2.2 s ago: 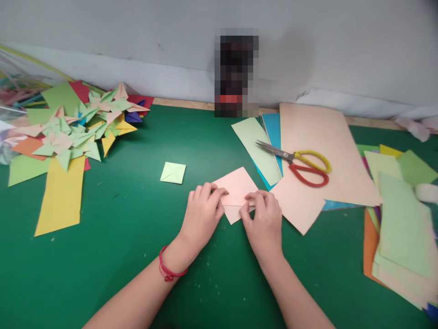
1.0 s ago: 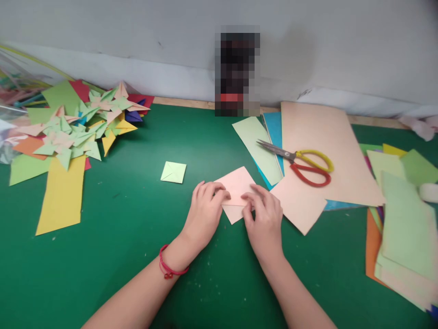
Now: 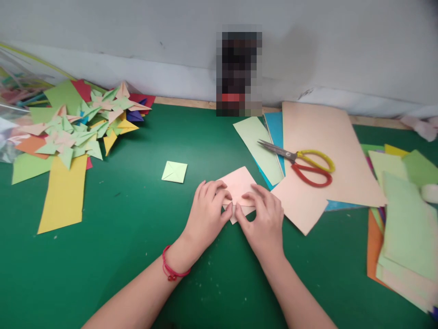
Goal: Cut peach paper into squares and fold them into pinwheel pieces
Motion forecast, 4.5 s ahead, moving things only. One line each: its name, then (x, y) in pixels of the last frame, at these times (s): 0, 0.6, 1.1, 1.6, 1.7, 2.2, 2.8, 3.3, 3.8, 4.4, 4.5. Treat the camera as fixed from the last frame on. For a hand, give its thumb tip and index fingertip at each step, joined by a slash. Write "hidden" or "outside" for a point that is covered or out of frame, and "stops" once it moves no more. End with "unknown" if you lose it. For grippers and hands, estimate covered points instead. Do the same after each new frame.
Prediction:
left hand: (229, 203)/(231, 199) (228, 203)/(231, 198) (228, 202)/(233, 195) (223, 202)/(233, 194) (220, 203)/(233, 194) (222, 203)/(233, 195) (229, 205)/(234, 195) (222, 200)/(232, 195) (219, 200)/(232, 196) stops
right hand: (239, 204)/(244, 197) (248, 204)/(246, 199) (249, 205)/(246, 201) (249, 204)/(246, 201) (249, 204)/(246, 201) (249, 204)/(246, 201) (239, 204)/(246, 200) (250, 205)/(246, 200) (256, 205)/(249, 190) (249, 206)/(247, 199) (250, 206)/(247, 200)

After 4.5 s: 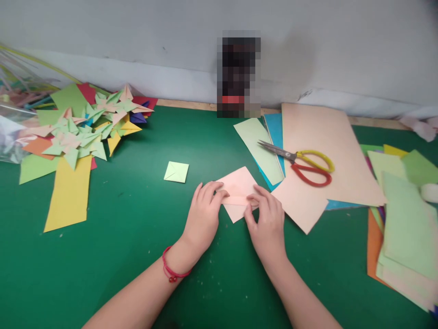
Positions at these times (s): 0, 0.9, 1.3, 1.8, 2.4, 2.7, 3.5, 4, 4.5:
folded peach paper piece: (237, 197) (238, 198) (240, 198) (238, 213) (231, 203) (231, 204) (233, 208) stops
left hand: (217, 200)/(229, 197) (223, 200)/(224, 201) (225, 202)/(225, 206) (242, 221)/(238, 228) (235, 209)/(234, 209) (236, 209)/(235, 209) (235, 207)/(232, 208) stops
right hand: (250, 205)/(248, 199) (255, 205)/(251, 196) (249, 213)/(255, 199) (251, 217)/(248, 207) (243, 219)/(237, 215) (243, 217)/(238, 216) (240, 217)/(237, 206) (240, 217)/(235, 207) (242, 217)/(236, 218)

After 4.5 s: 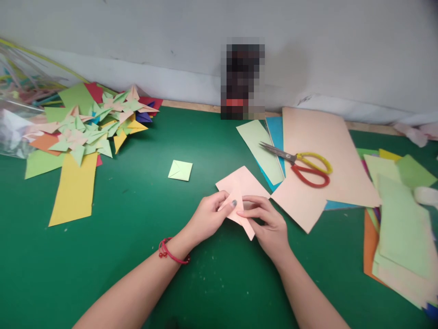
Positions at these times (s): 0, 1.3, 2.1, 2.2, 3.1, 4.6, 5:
left hand: (236, 202)/(234, 208) (236, 201)/(232, 208) (236, 201)/(231, 211) (236, 202)/(232, 210) (238, 207)/(233, 210) (241, 208)/(226, 215) (241, 212)/(226, 217)
right hand: (244, 214)/(238, 215) (244, 211)/(245, 210) (244, 208)/(247, 208) (244, 208)/(247, 208) (245, 206)/(248, 201) (247, 206)/(247, 211) (244, 210)/(245, 215)

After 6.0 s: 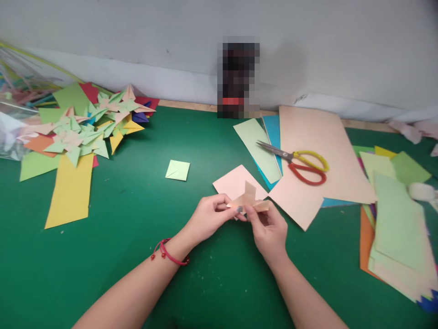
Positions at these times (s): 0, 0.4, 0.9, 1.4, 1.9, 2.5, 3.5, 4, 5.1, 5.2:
left hand: (241, 209)/(236, 214) (241, 206)/(237, 210) (240, 205)/(237, 210) (235, 198)/(237, 211) (238, 202)/(239, 209) (236, 200)/(237, 212) (242, 210)/(235, 214) (238, 203)/(237, 211) (240, 208)/(229, 215) (241, 208)/(227, 216)

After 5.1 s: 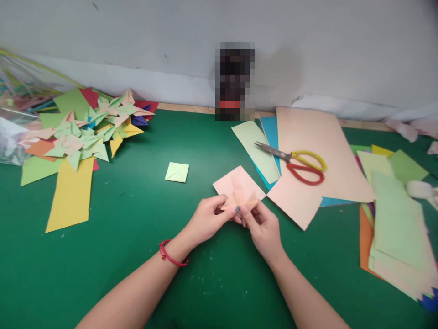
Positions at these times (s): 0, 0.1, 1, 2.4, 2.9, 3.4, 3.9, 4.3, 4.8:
folded peach paper piece: (240, 200) (240, 201) (239, 209) (237, 208) (238, 210) (238, 212) stops
left hand: (240, 209)/(228, 216) (240, 209)/(226, 217) (242, 219)/(240, 226) (239, 211)/(240, 228) (237, 214)/(239, 229) (240, 217)/(241, 231) (243, 218)/(245, 235) (242, 221)/(240, 237) (242, 219)/(239, 236)
right hand: (241, 208)/(242, 216) (242, 209)/(243, 217) (246, 207)/(246, 215) (242, 213)/(245, 228) (246, 209)/(243, 223) (246, 211)/(242, 222) (244, 214)/(241, 219) (245, 217)/(241, 221) (251, 207)/(245, 224)

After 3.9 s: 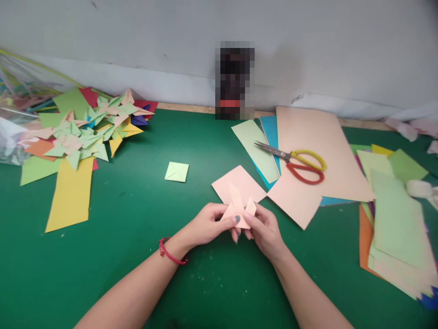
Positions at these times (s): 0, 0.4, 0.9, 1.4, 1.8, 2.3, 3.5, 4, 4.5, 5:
folded peach paper piece: (238, 213) (238, 214) (238, 214) (237, 211) (238, 205) (245, 200) (237, 206) stops
left hand: (242, 217)/(245, 235) (242, 220)/(239, 236) (241, 219)/(239, 235) (239, 216)/(234, 231) (239, 213)/(230, 225) (232, 204)/(226, 215) (231, 201)/(225, 179) (230, 198)/(228, 199) (233, 201)/(231, 203) (230, 198)/(231, 203)
right hand: (244, 213)/(241, 219) (245, 216)/(241, 220) (251, 206)/(245, 223) (251, 206)/(251, 224) (242, 211)/(242, 220) (248, 206)/(247, 217) (246, 209)/(241, 206) (244, 210)/(237, 207) (240, 212)/(232, 208) (242, 213)/(233, 211)

